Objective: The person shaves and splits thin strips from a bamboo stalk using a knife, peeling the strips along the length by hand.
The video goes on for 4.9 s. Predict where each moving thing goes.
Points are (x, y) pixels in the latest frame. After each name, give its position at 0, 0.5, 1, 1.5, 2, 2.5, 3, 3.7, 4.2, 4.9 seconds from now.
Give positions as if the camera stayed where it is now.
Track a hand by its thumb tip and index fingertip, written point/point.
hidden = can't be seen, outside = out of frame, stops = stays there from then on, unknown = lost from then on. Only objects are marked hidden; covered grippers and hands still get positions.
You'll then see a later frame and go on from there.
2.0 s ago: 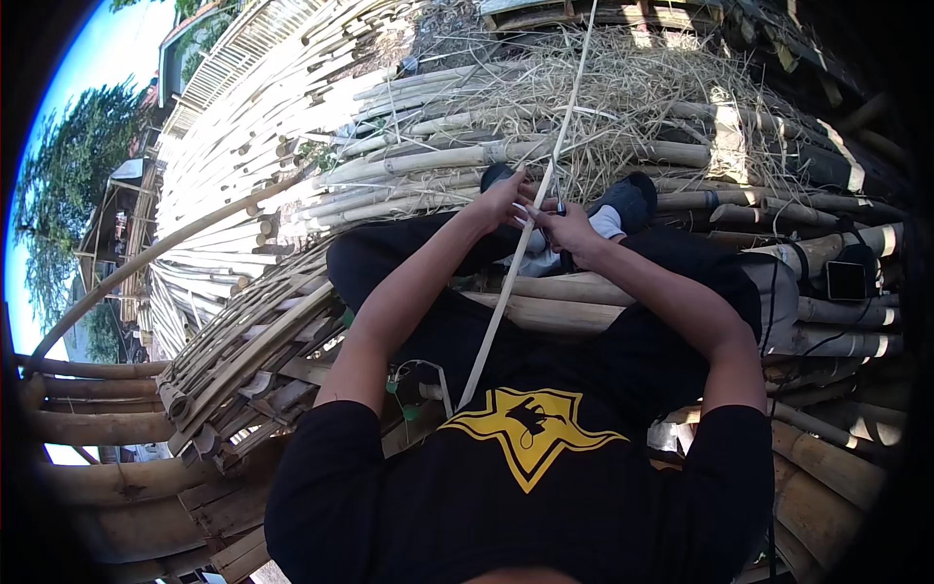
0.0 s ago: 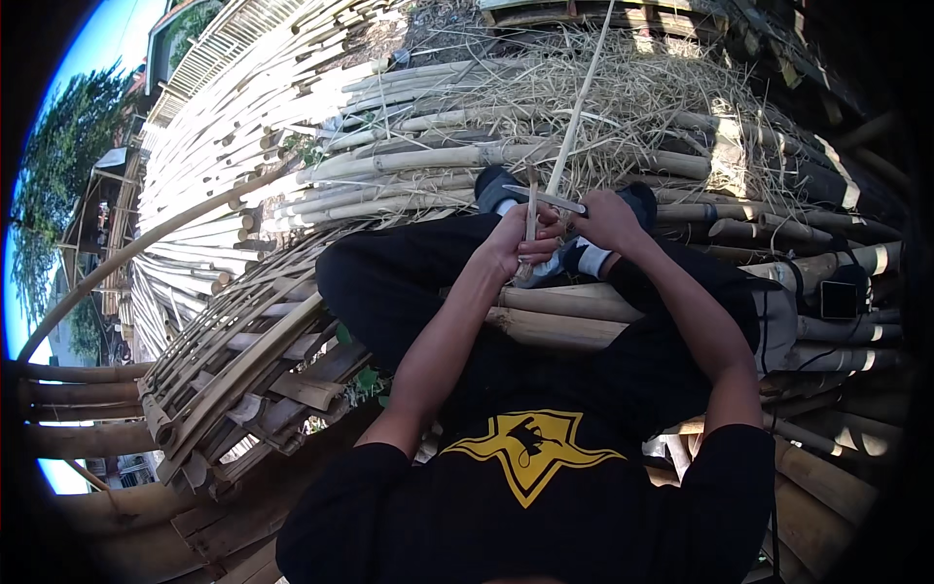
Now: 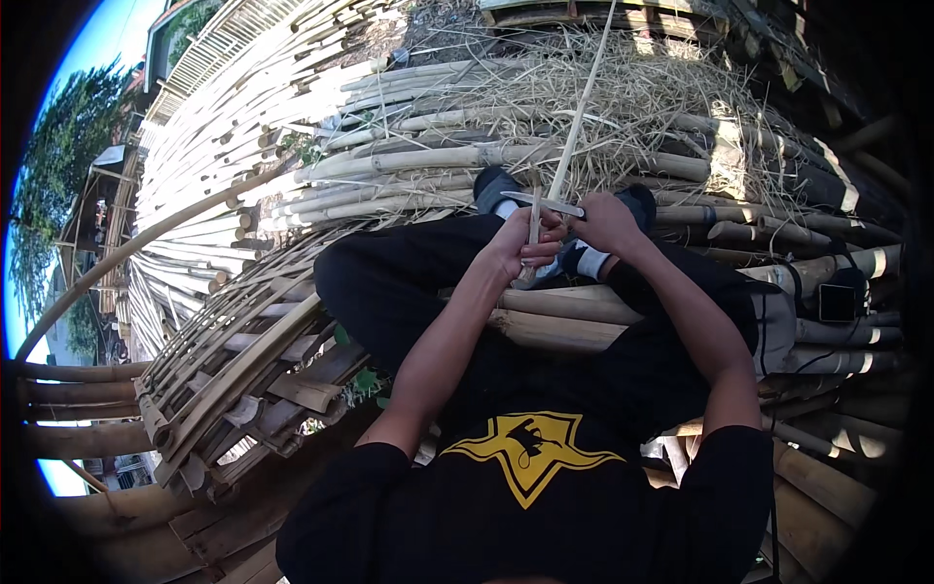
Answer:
long thin bamboo strip: (572, 136) (571, 152) (586, 152) (564, 149) (571, 146) (574, 147) (576, 144) (580, 151) (567, 160) (575, 149)
knife with black handle: (553, 204) (570, 213) (663, 144) (559, 209) (576, 199) (589, 165) (585, 195) (577, 191) (609, 144) (571, 191)
left hand: (555, 219)/(546, 226) (561, 233)/(548, 238) (568, 238)/(558, 244) (570, 221)/(566, 237) (567, 221)/(567, 244) (565, 218)/(553, 241) (566, 226)/(553, 247) (562, 227)/(557, 252) (558, 226)/(548, 252) (557, 231)/(549, 258)
right hand: (575, 220)/(588, 218) (580, 218)/(589, 218) (665, 144)/(671, 156) (576, 223)/(587, 220) (597, 192)/(604, 189) (609, 184)/(618, 190) (606, 198)/(610, 193) (596, 201)/(605, 201) (628, 160)/(638, 159) (590, 195)/(596, 189)

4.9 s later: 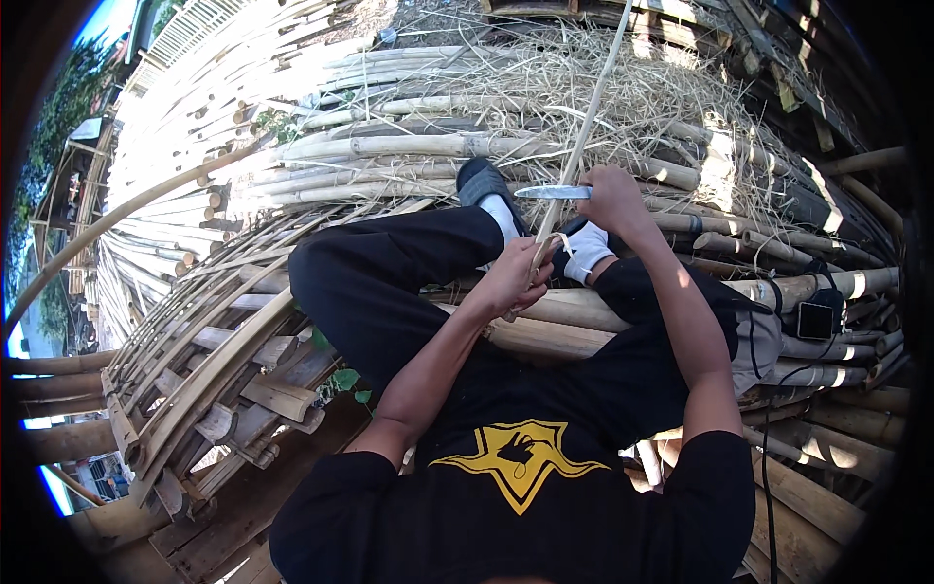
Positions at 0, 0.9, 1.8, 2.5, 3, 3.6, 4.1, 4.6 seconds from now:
long thin bamboo strip: (578, 152) (555, 145) (595, 139) (600, 149) (575, 143) (605, 144) (606, 158) (597, 149)
knife with black handle: (563, 193) (584, 145) (620, 103) (633, 148) (614, 135) (634, 121) (616, 159) (571, 212)
left hand: (551, 236)/(541, 263) (537, 231)/(525, 254) (567, 251)/(548, 279) (562, 251)/(542, 273) (554, 241)/(545, 263) (565, 243)/(547, 263) (569, 265)/(552, 287) (563, 257)/(545, 280)
right hand: (583, 198)/(589, 192) (599, 170)/(612, 173) (640, 110)/(648, 106) (640, 169)/(649, 173) (633, 169)/(638, 159) (658, 142)/(668, 142) (651, 161)/(656, 156) (610, 211)/(615, 204)

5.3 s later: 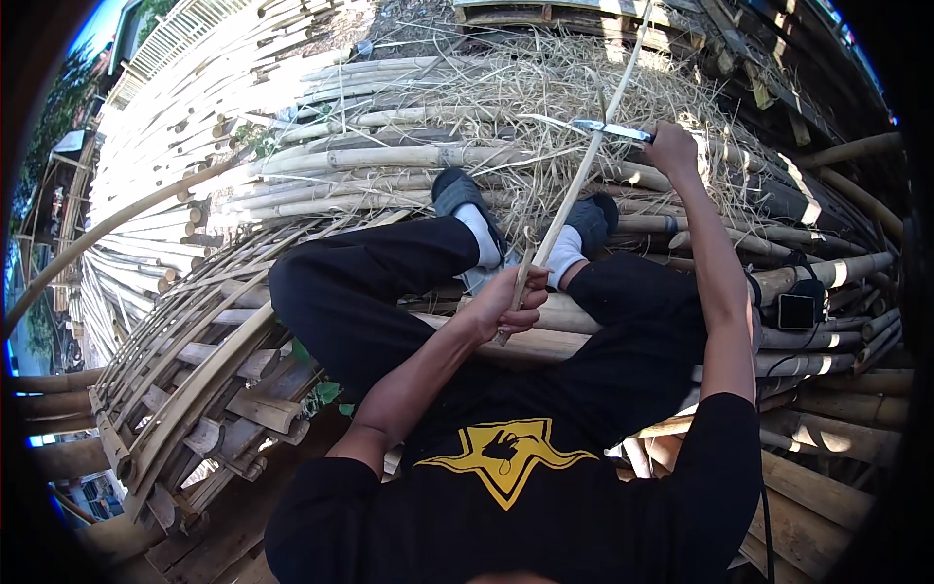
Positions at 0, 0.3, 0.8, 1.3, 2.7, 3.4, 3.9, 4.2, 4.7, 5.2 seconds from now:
long thin bamboo strip: (582, 172) (544, 170) (542, 161) (575, 146) (560, 190) (573, 201) (546, 199) (551, 200) (563, 197) (571, 211)
knife with black handle: (619, 130) (546, 208) (571, 154) (597, 103) (563, 176) (583, 176) (564, 176) (566, 186) (573, 179) (588, 170)
left hand: (542, 277)/(528, 298) (528, 263)/(514, 286) (527, 263)/(512, 284) (535, 250)/(521, 270) (542, 255)/(550, 264) (533, 283)/(534, 273) (479, 293)/(533, 310) (519, 288)/(550, 301) (531, 298)/(565, 321) (552, 315)/(563, 313)
right hand: (622, 183)/(628, 180) (581, 215)/(584, 210) (596, 177)/(605, 175) (622, 128)/(631, 131) (548, 214)/(553, 229) (561, 200)/(566, 215) (541, 210)/(547, 226) (544, 213)/(547, 228) (551, 201)/(552, 221) (563, 189)/(567, 209)

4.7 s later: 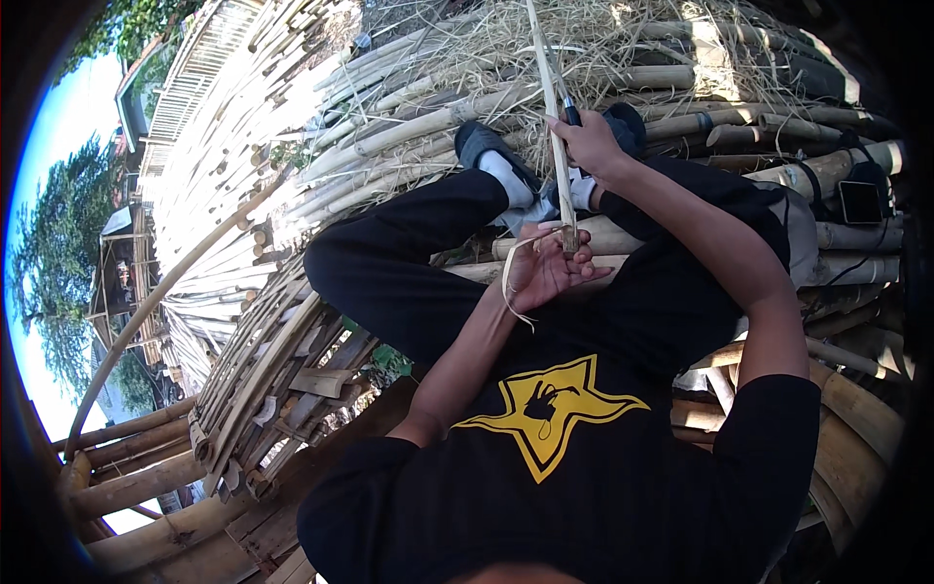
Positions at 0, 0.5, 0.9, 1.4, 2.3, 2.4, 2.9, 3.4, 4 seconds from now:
long thin bamboo strip: (552, 111) (564, 122) (562, 120) (570, 120) (562, 96) (564, 90) (568, 71) (547, 60) (550, 85)
knife with black handle: (563, 91) (574, 77) (571, 77) (578, 93) (571, 100) (573, 95) (580, 100) (578, 103) (580, 128)
left hand: (542, 221)/(587, 238) (567, 234)/(583, 230) (565, 233)/(589, 225) (576, 231)/(577, 192) (573, 192)/(593, 216) (587, 206)/(601, 232) (588, 211)/(601, 216) (585, 197)/(601, 186) (587, 195)/(599, 183)
right hand: (549, 119)/(557, 139) (557, 104)/(568, 122) (555, 109)/(568, 128) (563, 118)/(573, 135) (556, 123)/(571, 138) (560, 122)/(572, 136) (566, 122)/(576, 138) (578, 123)/(596, 137) (583, 146)/(608, 155)

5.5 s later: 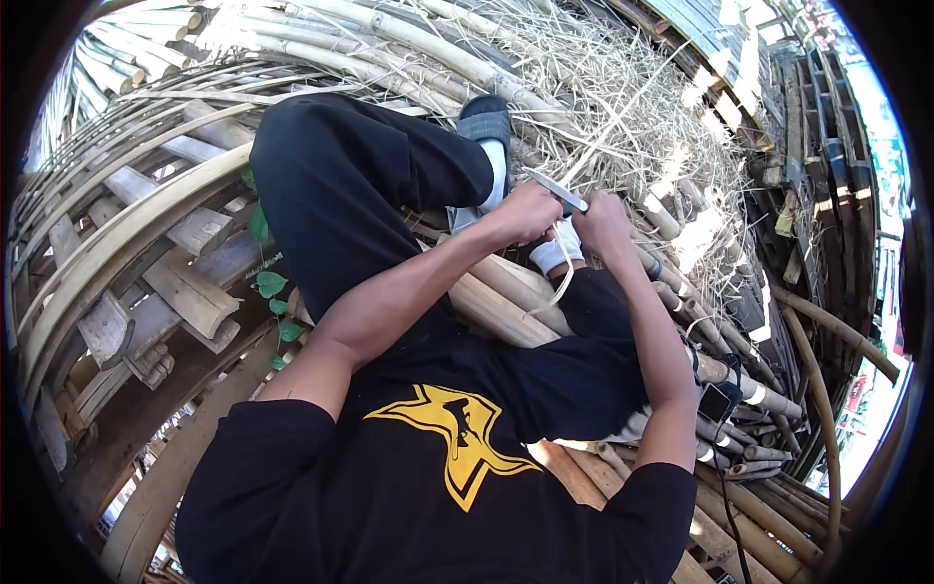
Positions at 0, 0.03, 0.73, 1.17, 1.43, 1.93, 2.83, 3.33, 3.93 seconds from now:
long thin bamboo strip: (595, 146) (593, 146) (585, 147) (590, 145) (597, 149) (613, 179) (600, 177) (592, 172) (582, 167)
knife with black handle: (560, 191) (558, 190) (568, 200) (563, 207) (700, 161) (644, 159) (628, 159) (616, 163) (555, 233)
left hand: (556, 215)/(553, 228) (556, 213)/(552, 226) (559, 219)/(563, 216) (559, 226)/(561, 224) (553, 241)/(553, 239) (569, 260)/(576, 259) (584, 270)/(574, 291) (584, 259)/(572, 273) (570, 264)/(561, 254)
right hand: (578, 204)/(587, 208) (577, 199)/(587, 206) (580, 216)/(588, 227) (577, 199)/(585, 213) (679, 178)/(677, 196) (606, 174)/(594, 187) (591, 174)/(578, 191) (604, 183)/(604, 207) (576, 247)/(585, 257)

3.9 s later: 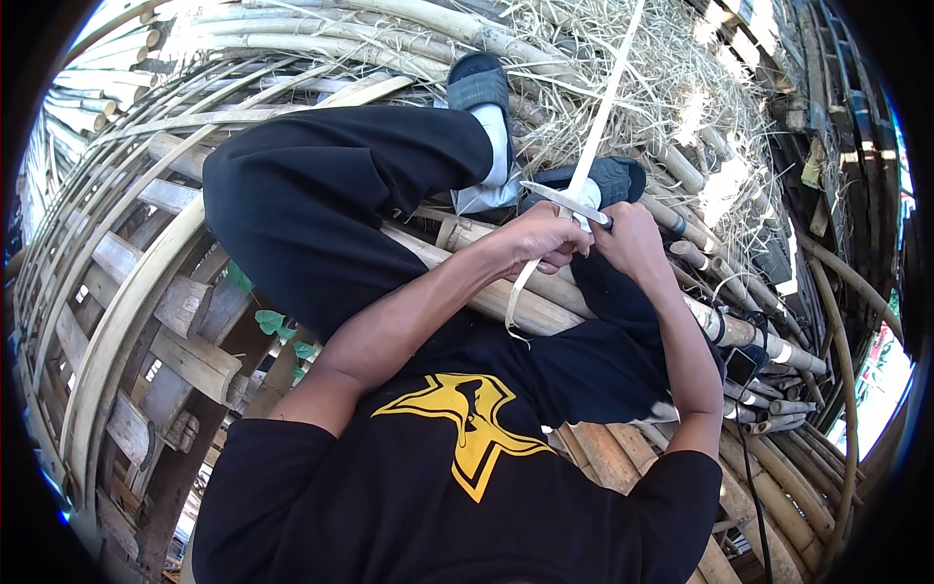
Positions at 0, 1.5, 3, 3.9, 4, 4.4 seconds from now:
long thin bamboo strip: (595, 134) (606, 123) (616, 134) (630, 154) (623, 150) (632, 148)
knife with black handle: (571, 204) (566, 191) (551, 168) (676, 126) (611, 126) (552, 165)
left hand: (588, 247)/(577, 237) (579, 225)/(562, 218) (564, 214)/(554, 200) (578, 225)/(557, 214) (583, 215)/(566, 213) (586, 232)/(565, 224)
right hand: (594, 220)/(605, 229) (582, 211)/(587, 217) (577, 195)/(588, 201) (663, 147)/(663, 161) (622, 158)/(629, 167) (579, 198)/(591, 196)

